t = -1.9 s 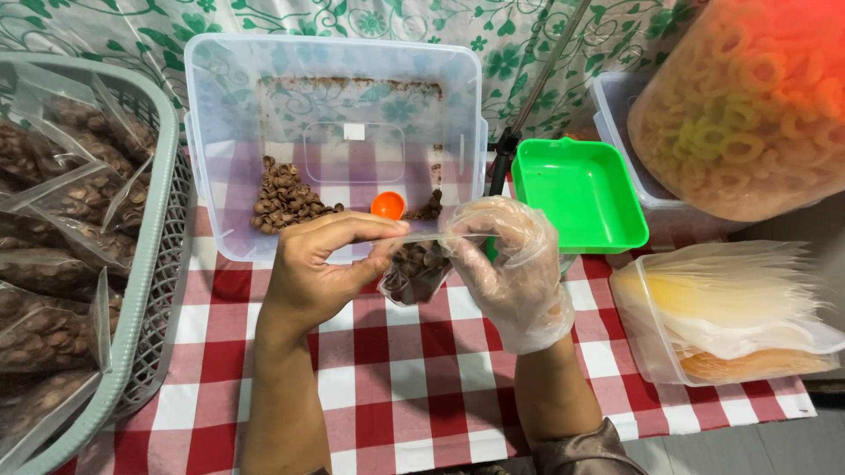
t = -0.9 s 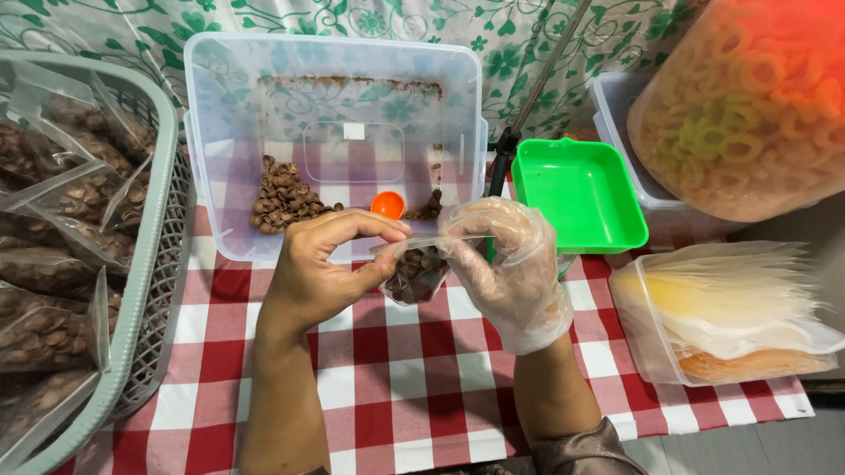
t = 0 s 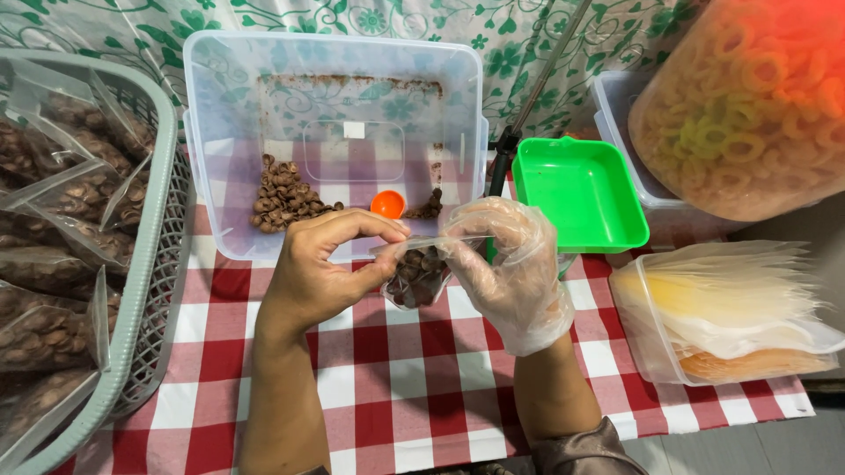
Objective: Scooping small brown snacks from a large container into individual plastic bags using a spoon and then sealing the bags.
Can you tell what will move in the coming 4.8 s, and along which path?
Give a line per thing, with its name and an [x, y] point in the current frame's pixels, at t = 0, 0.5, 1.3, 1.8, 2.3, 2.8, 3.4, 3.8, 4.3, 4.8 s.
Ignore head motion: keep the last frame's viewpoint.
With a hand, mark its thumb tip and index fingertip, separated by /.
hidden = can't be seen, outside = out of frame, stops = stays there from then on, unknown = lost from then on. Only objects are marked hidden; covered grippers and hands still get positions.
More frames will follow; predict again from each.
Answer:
clear zip bag filled with brown snacks: [417, 272] [416, 267] [415, 270] [412, 269] [433, 269] [434, 273] [434, 286] [438, 285] [436, 281] [433, 279]
left hand: [400, 251]/[399, 242] [402, 252]/[400, 245] [409, 249]/[413, 236] [407, 249]/[414, 246] [420, 248]/[425, 231] [419, 253]/[423, 248] [428, 262]/[429, 250] [434, 260]/[433, 256] [431, 262]/[436, 241] [423, 266]/[429, 262]
right hand: [433, 233]/[443, 242] [432, 233]/[443, 244] [434, 226]/[443, 235] [431, 238]/[441, 242] [464, 225]/[477, 230] [458, 228]/[472, 236] [454, 243]/[459, 244] [451, 247]/[454, 250] [449, 240]/[455, 243] [442, 244]/[449, 247]

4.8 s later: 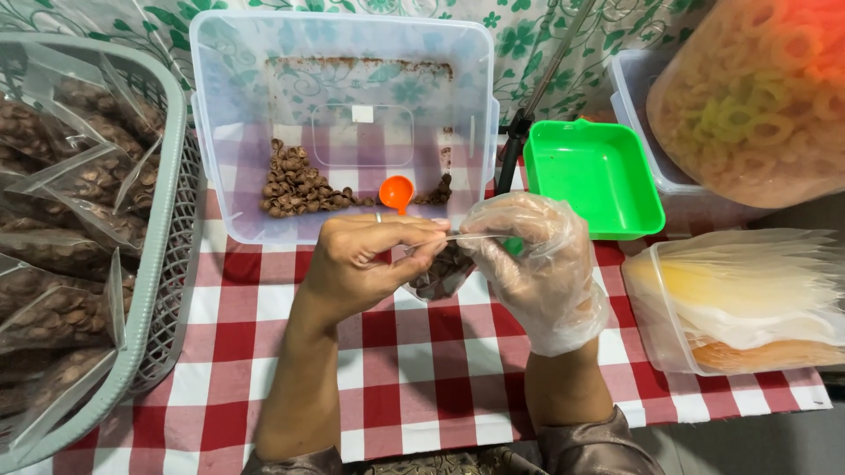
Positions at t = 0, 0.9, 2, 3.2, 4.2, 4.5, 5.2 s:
clear zip bag filled with brown snacks: [442, 265] [443, 240] [144, 204] [112, 365] [55, 378] stops
left hand: [433, 252]/[439, 247] [444, 294]/[439, 224] [155, 260]/[80, 194] outside [55, 393]/[56, 391] [310, 327]/[304, 319] [516, 289]/[512, 292]
right hand: [452, 230]/[459, 233] [481, 204]/[488, 219] [88, 209]/[149, 144] outside [99, 356]/[76, 352] [345, 299]/[347, 278] [533, 232]/[532, 233]

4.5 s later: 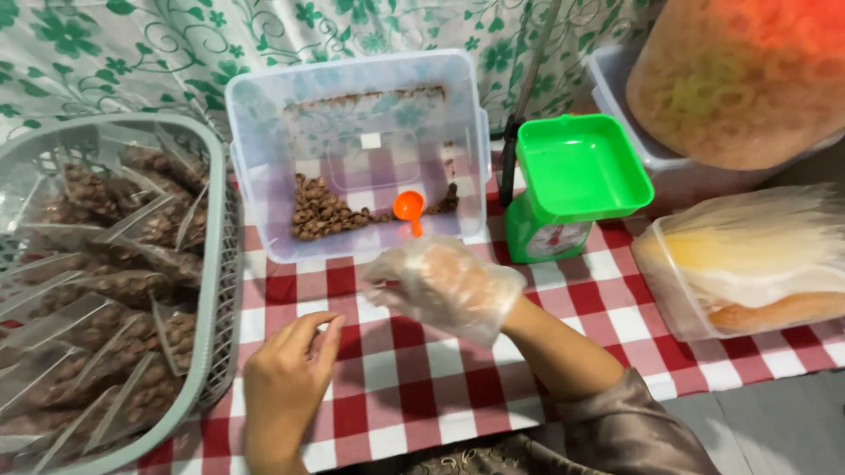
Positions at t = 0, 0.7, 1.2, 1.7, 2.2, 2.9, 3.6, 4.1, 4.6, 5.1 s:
empty clear zip bag: hidden hidden hidden hidden [743, 307] [792, 301] [433, 242] [401, 244] [426, 223] [384, 209]
left hand: [339, 327]/[333, 321] [524, 280]/[519, 283] [546, 316]/[547, 312] [761, 349]/[758, 327] [725, 247]/[741, 246] [783, 270]/[776, 264] [444, 259]/[425, 213] [435, 305]/[418, 172] [486, 276]/[389, 166] [471, 239]/[411, 173]
right hand: [366, 297]/[366, 281] [521, 221]/[523, 223] [632, 229]/[633, 247] outside outside [842, 283]/outside [488, 226]/[480, 228] [420, 218]/[427, 223] [456, 235]/[438, 213] [435, 220]/[438, 183]

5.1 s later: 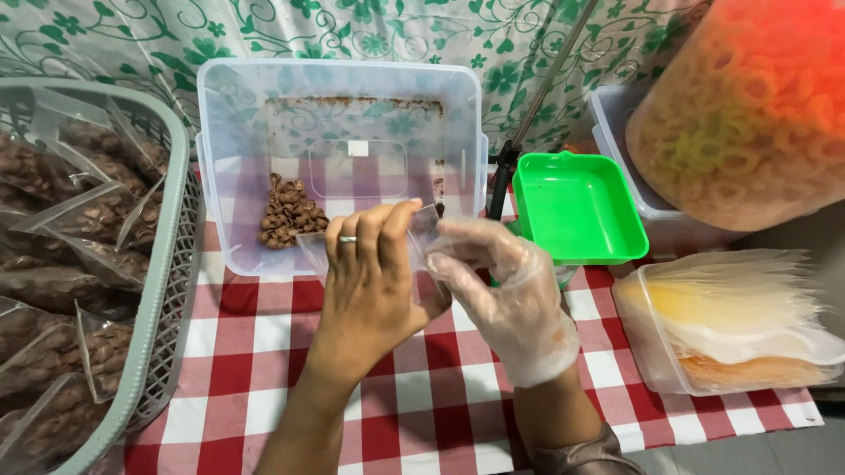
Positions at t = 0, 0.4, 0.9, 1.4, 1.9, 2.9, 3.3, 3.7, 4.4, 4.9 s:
empty clear zip bag: [376, 244] [371, 229] [428, 217] [430, 169] [409, 168] [325, 219] [340, 224] [399, 189] [444, 238] [447, 256]
left hand: [469, 284]/[411, 205] [407, 250]/[418, 191] [444, 261]/[420, 208] [404, 238]/[405, 210] [411, 240]/[409, 233] [410, 246]/[399, 258] [436, 263]/[420, 276] [441, 268]/[430, 296] [466, 290]/[454, 206] [473, 256]/[454, 206]
right hand: [434, 265]/[442, 222] [439, 253]/[432, 269] [454, 238]/[448, 234] [414, 257]/[423, 233] [406, 252]/[415, 223] [425, 243]/[420, 208] [424, 230]/[438, 206] [428, 223]/[446, 212] [446, 243]/[448, 215] [454, 241]/[491, 251]

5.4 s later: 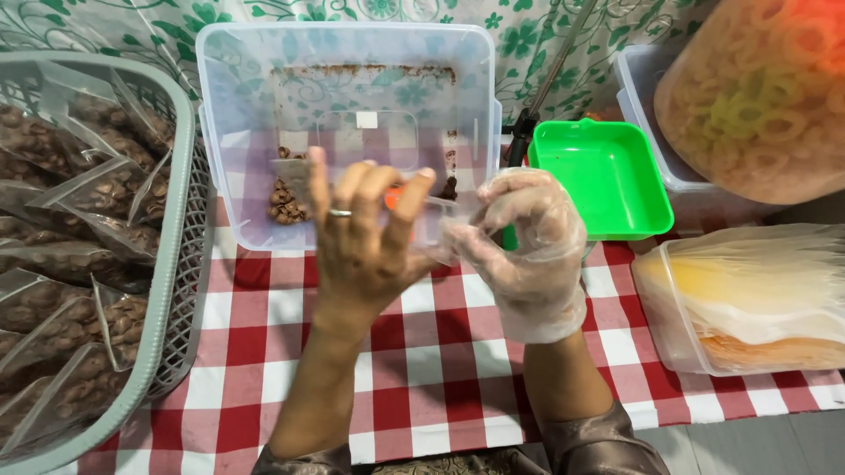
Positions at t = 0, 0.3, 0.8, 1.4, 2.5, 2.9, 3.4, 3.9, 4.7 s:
empty clear zip bag: [420, 218] [358, 196] [366, 190] [402, 177] [397, 179] [409, 182] [414, 173] [418, 177] [433, 182]
left hand: [475, 242]/[423, 173] [434, 198]/[456, 190] [469, 232]/[456, 184] [326, 162]/[306, 137] [320, 157]/[313, 164] [323, 161]/[318, 169] [327, 158]/[319, 158] [331, 163]/[330, 171] [337, 168]/[338, 169]
right hand: [441, 229]/[484, 221] [439, 243]/[422, 213] [426, 242]/[432, 198] [432, 233]/[442, 182] [435, 232]/[441, 177] [449, 229]/[456, 169] [449, 230]/[464, 169] [461, 231]/[470, 169] [474, 229]/[480, 167]

